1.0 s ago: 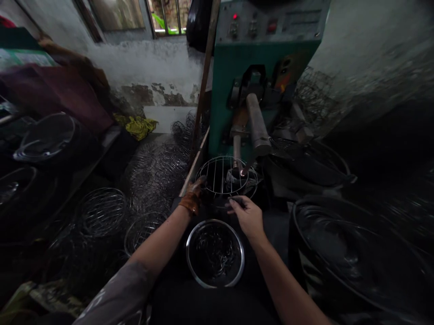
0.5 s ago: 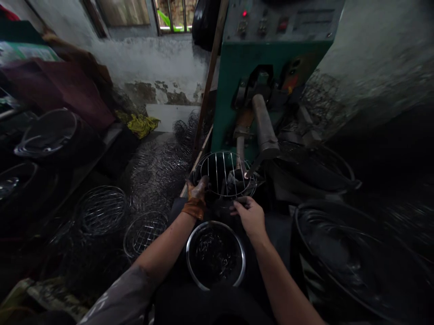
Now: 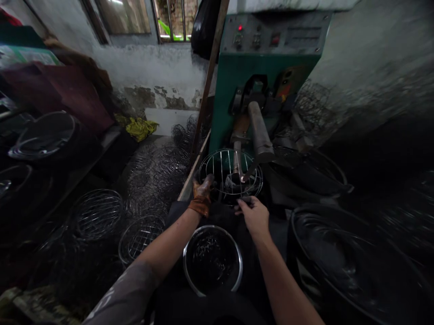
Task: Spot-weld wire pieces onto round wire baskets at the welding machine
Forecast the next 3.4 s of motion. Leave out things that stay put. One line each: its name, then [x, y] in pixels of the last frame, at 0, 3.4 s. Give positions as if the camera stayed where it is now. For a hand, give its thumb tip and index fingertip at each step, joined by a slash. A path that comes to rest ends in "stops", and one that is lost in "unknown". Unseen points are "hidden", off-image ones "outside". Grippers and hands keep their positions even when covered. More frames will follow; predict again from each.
right hand: [236, 198]/[239, 202] [233, 213]/[233, 214]

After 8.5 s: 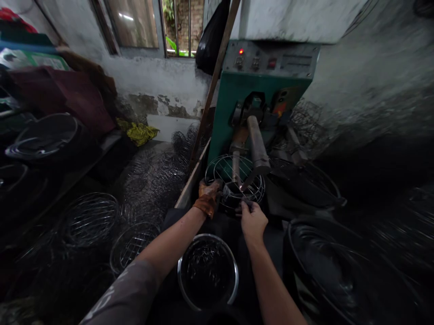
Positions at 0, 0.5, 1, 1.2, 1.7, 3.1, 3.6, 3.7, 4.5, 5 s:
right hand: [242, 199]/[241, 203] [242, 194]/[241, 197] [241, 193]/[239, 196] [240, 194]/[239, 198] [240, 197]/[240, 199] [207, 289]/[200, 285] [205, 282]/[198, 279] [202, 319]/[199, 307] [233, 204]/[235, 206] [235, 201]/[237, 205]

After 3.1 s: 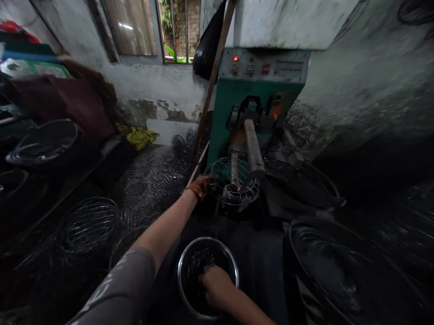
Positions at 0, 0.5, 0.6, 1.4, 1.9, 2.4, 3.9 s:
left hand: [215, 171]/[212, 171] [218, 175]/[214, 174] [218, 176]/[213, 174] [218, 183]/[209, 182] [219, 184]/[209, 182] [220, 180]/[210, 179] [219, 178]/[212, 178]
right hand: [208, 293]/[202, 289] [206, 285]/[199, 282] [203, 323]/[200, 311] [233, 206]/[235, 208] [235, 203]/[237, 207] [235, 198]/[238, 203] [232, 212]/[231, 210]

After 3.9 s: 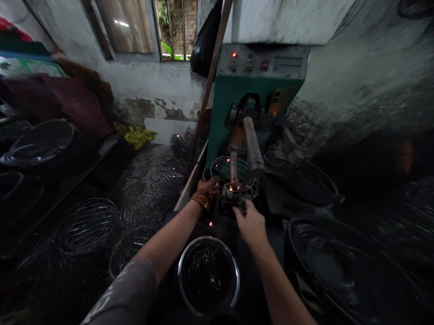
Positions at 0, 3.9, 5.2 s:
right hand: [231, 210]/[230, 209] [212, 257]/[209, 255] [235, 197]/[238, 198]

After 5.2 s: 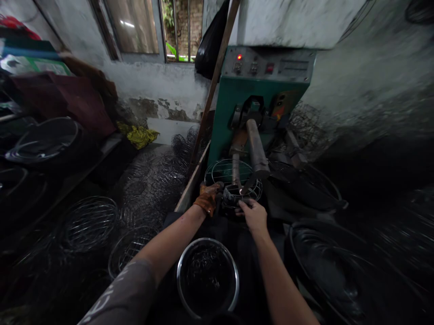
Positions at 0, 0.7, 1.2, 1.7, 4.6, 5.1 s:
right hand: [237, 200]/[240, 201] [213, 272]/[207, 265] [207, 291]/[200, 284] [205, 318]/[204, 307] [196, 285]/[196, 285] [218, 240]/[217, 238]

